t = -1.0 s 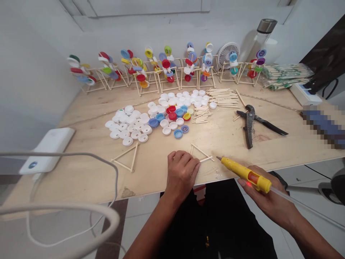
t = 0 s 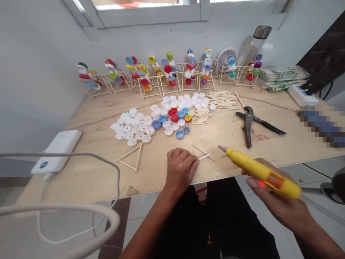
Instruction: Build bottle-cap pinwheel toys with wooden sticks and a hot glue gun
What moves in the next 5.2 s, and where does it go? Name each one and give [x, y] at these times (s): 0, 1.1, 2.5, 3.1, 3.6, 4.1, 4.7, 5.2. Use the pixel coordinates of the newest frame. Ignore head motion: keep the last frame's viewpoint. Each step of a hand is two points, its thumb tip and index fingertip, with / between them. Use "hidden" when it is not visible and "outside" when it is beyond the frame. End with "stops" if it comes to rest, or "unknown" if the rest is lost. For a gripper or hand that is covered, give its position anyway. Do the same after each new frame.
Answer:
yellow hot glue gun: [263, 175] [210, 181] [210, 180] [210, 180] [211, 181] [277, 169] [263, 171] [257, 169]
right hand: [251, 180]/[248, 174] [208, 187]/[214, 190] [211, 185]/[218, 189] [210, 184]/[218, 189] [210, 185]/[216, 189] [268, 189]/[254, 178] [249, 176]/[241, 171] [244, 173]/[238, 169]

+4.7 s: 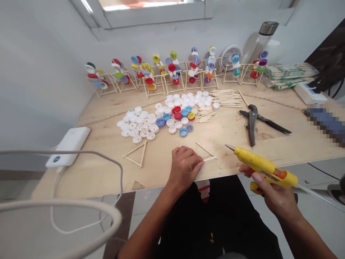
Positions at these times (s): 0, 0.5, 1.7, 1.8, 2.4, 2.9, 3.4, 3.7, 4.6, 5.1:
yellow hot glue gun: [265, 168] [259, 167] [255, 166] [263, 165] [273, 125] [268, 127] [271, 129] stops
left hand: [202, 161]/[203, 164] [204, 161]/[205, 165] [186, 169]/[190, 168] [186, 168]/[190, 169] [187, 168]/[188, 169] [187, 168]/[189, 169] [187, 166]/[190, 169] stops
right hand: [251, 173]/[244, 169] [247, 170]/[240, 167] [244, 171]/[239, 168] [250, 167]/[245, 164] [277, 130]/[277, 127] [273, 133]/[274, 124] [224, 158]/[220, 158] [220, 158]/[217, 159] stops

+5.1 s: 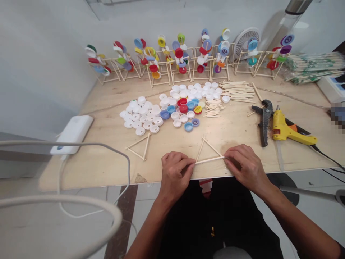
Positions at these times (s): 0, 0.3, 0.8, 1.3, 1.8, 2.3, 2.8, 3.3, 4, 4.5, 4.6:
wooden stick triangle: [208, 153] [208, 153] [208, 153] [209, 154] [211, 155] [211, 156] [211, 156] [213, 156] [190, 153] [186, 150] [186, 150]
wooden stick: [210, 160] [209, 160] [209, 160] [210, 162] [213, 164] [213, 165] [213, 165] [214, 165] hidden hidden hidden
left hand: [192, 163]/[196, 164] [192, 163]/[196, 165] [192, 163]/[196, 165] [191, 165]/[196, 163] [193, 169]/[199, 166] [193, 169]/[199, 167] [190, 165]/[195, 161] [205, 151]/[202, 151] [191, 140]/[190, 146] [187, 132]/[182, 127] [188, 130]/[184, 126]
right hand: [229, 159]/[225, 159] [228, 158]/[225, 159] [227, 158]/[225, 160] [229, 161]/[226, 160] [230, 164]/[225, 159] [240, 158]/[235, 153] [240, 158]/[234, 160] [238, 163]/[235, 162] [241, 159]/[237, 161] [243, 159]/[235, 164] [242, 160]/[235, 164]

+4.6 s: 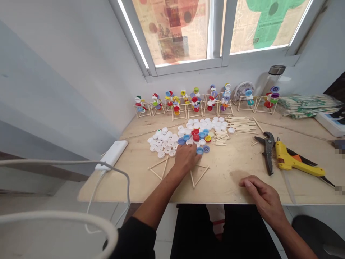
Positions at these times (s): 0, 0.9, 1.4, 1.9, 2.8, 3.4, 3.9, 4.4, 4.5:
wooden stick triangle: [197, 173] [205, 170] [202, 169] [192, 168] stops
wooden stick: hidden hidden hidden hidden hidden [237, 147] [205, 194] [206, 202] [207, 201]
left hand: [199, 155]/[196, 152] [206, 166]/[203, 167] [199, 170]/[198, 174] [195, 171]/[197, 175] [193, 180]/[195, 177] [194, 181]/[197, 176] [202, 196]/[205, 196] [200, 202]/[205, 208] [200, 200]/[203, 205]
right hand: [246, 183]/[242, 188] [241, 184]/[240, 188] [241, 184]/[239, 188] [250, 150]/[248, 153] [244, 130]/[244, 133] [235, 144]/[233, 146] [212, 195]/[207, 202] [214, 202]/[212, 210] [217, 197]/[214, 203]

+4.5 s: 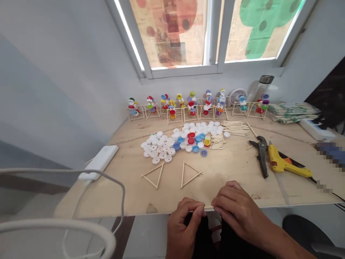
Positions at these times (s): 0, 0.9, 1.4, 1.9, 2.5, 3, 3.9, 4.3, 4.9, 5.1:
wooden stick: [209, 209] [214, 203] [216, 200] [215, 196] [212, 211] [211, 212] [216, 199] [213, 206] [161, 174] [166, 176]
wooden stick: hidden hidden hidden hidden [216, 209] [221, 219] [222, 201] [216, 204] hidden hidden
right hand: [220, 203]/[216, 210] [241, 133]/[240, 136] [240, 134]/[240, 137] [237, 155]/[237, 159] [220, 215]/[223, 220] [215, 213]/[219, 217] [221, 199]/[219, 206] [214, 203]/[212, 206] [199, 182]/[193, 180] [196, 178]/[194, 181]

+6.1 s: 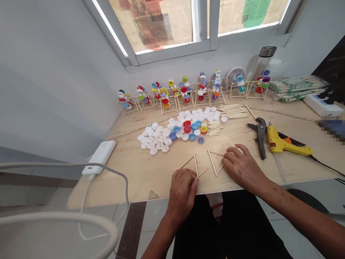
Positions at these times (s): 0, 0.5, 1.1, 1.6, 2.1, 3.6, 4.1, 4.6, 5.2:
wooden stick triangle: [216, 161] [218, 160] [219, 160] [218, 160] [217, 161] [212, 164] [212, 164] [209, 166] [209, 163]
wooden stick triangle: [189, 168] [189, 166] [196, 162] [196, 159] [195, 158] [195, 171] [192, 160] [190, 165] [190, 165]
wooden stick: [202, 174] [199, 170] [206, 160] [208, 160] [208, 160] [202, 160] stops
wooden stick: hidden hidden hidden hidden [220, 156] [205, 170] [208, 171] [202, 172] [205, 171]
left hand: [195, 182]/[198, 185] [194, 178]/[196, 180] [199, 162]/[200, 165] [201, 163]/[203, 165] [201, 165]/[202, 166] [194, 161]/[199, 161] [206, 172]/[207, 170] [210, 176]/[211, 181] [209, 175]/[210, 179]
right hand: [227, 162]/[226, 166] [235, 164]/[229, 162] [236, 161]/[231, 158] [234, 157]/[232, 158] [233, 158]/[229, 158] [223, 160]/[218, 159] [222, 160]/[217, 161] [216, 162]/[210, 162] [289, 150]/[285, 141]

